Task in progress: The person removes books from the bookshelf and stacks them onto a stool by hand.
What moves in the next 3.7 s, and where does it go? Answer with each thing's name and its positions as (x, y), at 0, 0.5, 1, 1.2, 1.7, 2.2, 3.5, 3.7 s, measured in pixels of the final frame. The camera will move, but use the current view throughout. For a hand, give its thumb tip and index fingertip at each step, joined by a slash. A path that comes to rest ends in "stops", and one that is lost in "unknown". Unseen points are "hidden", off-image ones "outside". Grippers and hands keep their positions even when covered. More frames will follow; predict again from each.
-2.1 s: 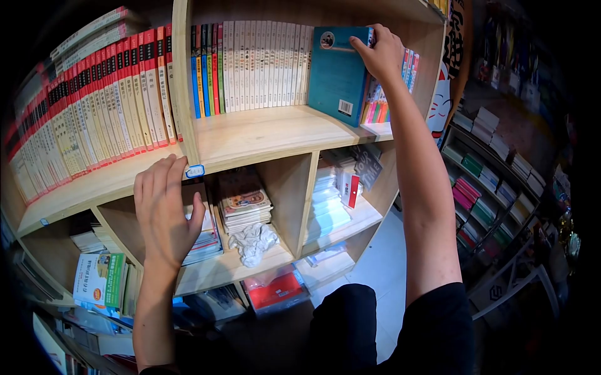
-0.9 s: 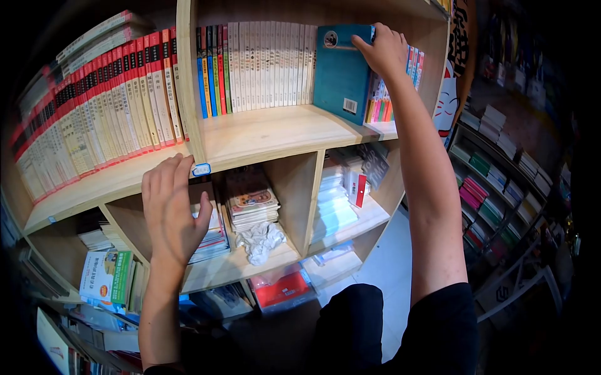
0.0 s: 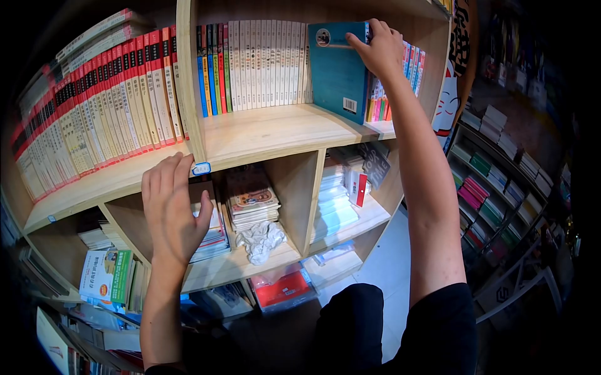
bundle of books with teal back and yellow-white front: (344, 71) (344, 70) (344, 70) (341, 69) (329, 70) (320, 64) (328, 64) (330, 63)
bundle of books with blue-white cover and colorful spines: (385, 95) (385, 95) (385, 95) (385, 95) (385, 95) (385, 95) (372, 65) (370, 64)
left hand: (197, 194)/(188, 155) (198, 193)/(188, 157) (202, 191)/(188, 156) (200, 191)/(188, 156) (200, 192)/(187, 156) (205, 193)/(190, 159) (328, 76)/(352, 39) (349, 70)/(351, 34)
right hand: (348, 36)/(367, 24) (349, 42)/(367, 22) (348, 63)/(389, 41) (345, 63)/(391, 42) (336, 79)/(384, 55) (333, 92)/(371, 60) (332, 81)/(378, 63) (338, 81)/(378, 66)

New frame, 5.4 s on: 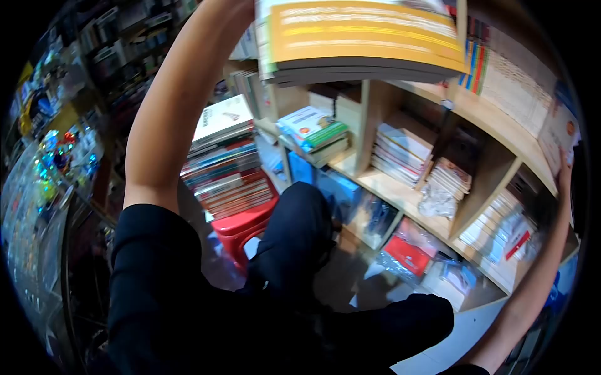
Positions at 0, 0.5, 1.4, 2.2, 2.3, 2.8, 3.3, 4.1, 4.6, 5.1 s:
bundle of books with teal back and yellow-white front: (357, 33) (210, 93) (212, 103) (197, 104) (192, 105) (202, 108) (205, 110) (210, 105) (214, 110) (222, 108)
left hand: outside (185, 75)/(186, 75) (172, 99)/(176, 107) (162, 97)/(169, 104) (157, 101)/(164, 108) (163, 106)/(172, 112) (165, 113)/(170, 122) (225, 117)/(234, 77) (234, 123)/(246, 104) (239, 123)/(248, 106)

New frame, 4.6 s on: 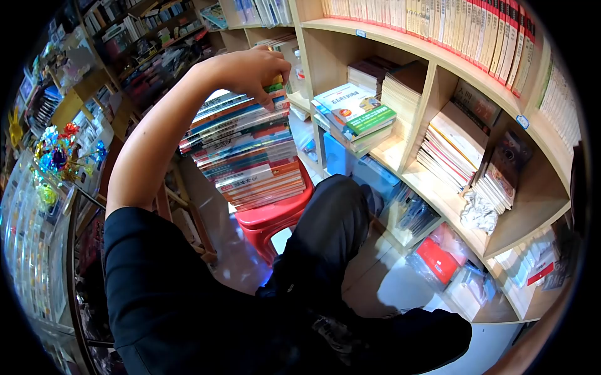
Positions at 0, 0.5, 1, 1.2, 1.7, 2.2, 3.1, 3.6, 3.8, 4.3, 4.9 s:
bundle of books with teal back and yellow-white front: (237, 94) (246, 94) (253, 75) stops
left hand: (264, 106)/(280, 81) (271, 107)/(282, 84) (316, 141)/(328, 120) (318, 147)/(322, 136) (311, 160)/(307, 156) (323, 166)/(324, 160) (326, 179)/(325, 177) (331, 176)/(332, 172) (330, 176)/(332, 172) (325, 178)/(327, 173) (325, 178)/(329, 174)

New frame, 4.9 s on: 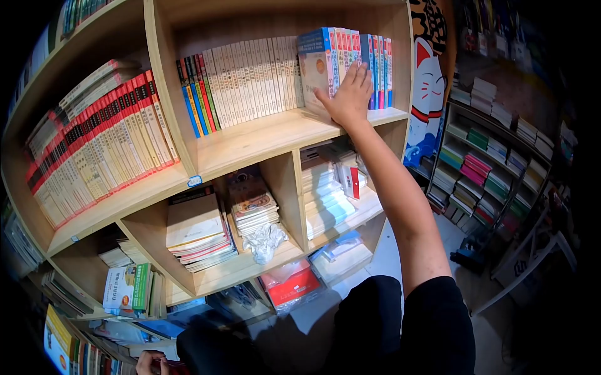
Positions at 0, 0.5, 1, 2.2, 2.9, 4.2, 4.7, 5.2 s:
bundle of books with blue-white cover and colorful spines: (331, 71) (327, 70) (320, 72) (311, 90) (318, 84) stops
left hand: (162, 362)/(161, 357) (206, 321)/(203, 319) (344, 44)/(305, 4) (339, 41)/(317, 25) (336, 85)/(331, 70) (319, 153)/(318, 144) (314, 156)/(312, 146) (315, 158)/(315, 149)
right hand: (320, 90)/(360, 61) (315, 94)/(363, 67) (297, 108)/(345, 72) (378, 151)/(375, 126) (377, 131)/(373, 125) (333, 139)/(336, 133) (329, 140)/(333, 135) (325, 138)/(330, 133)

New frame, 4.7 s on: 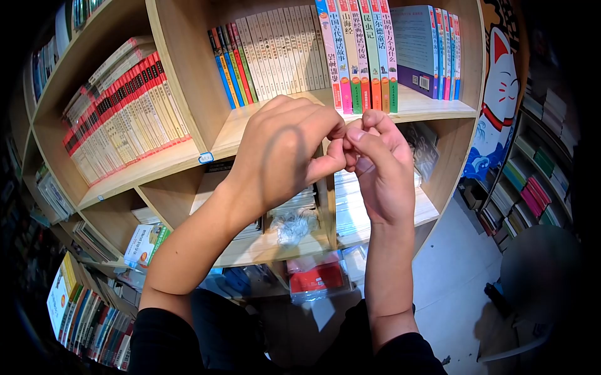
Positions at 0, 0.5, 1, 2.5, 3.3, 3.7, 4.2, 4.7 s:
left hand: (334, 147)/(329, 135) (334, 151)/(332, 139) (337, 149)/(334, 137) (331, 148)/(329, 138) (329, 159)/(322, 143) (329, 156)/(320, 142) (320, 142)/(317, 143) (330, 143)/(325, 144)
right hand: (355, 129)/(365, 122) (353, 126)/(363, 119) (371, 129)/(370, 120) (359, 129)/(361, 122) (346, 133)/(355, 123) (343, 133)/(352, 124) (363, 129)/(361, 122) (360, 133)/(359, 124)

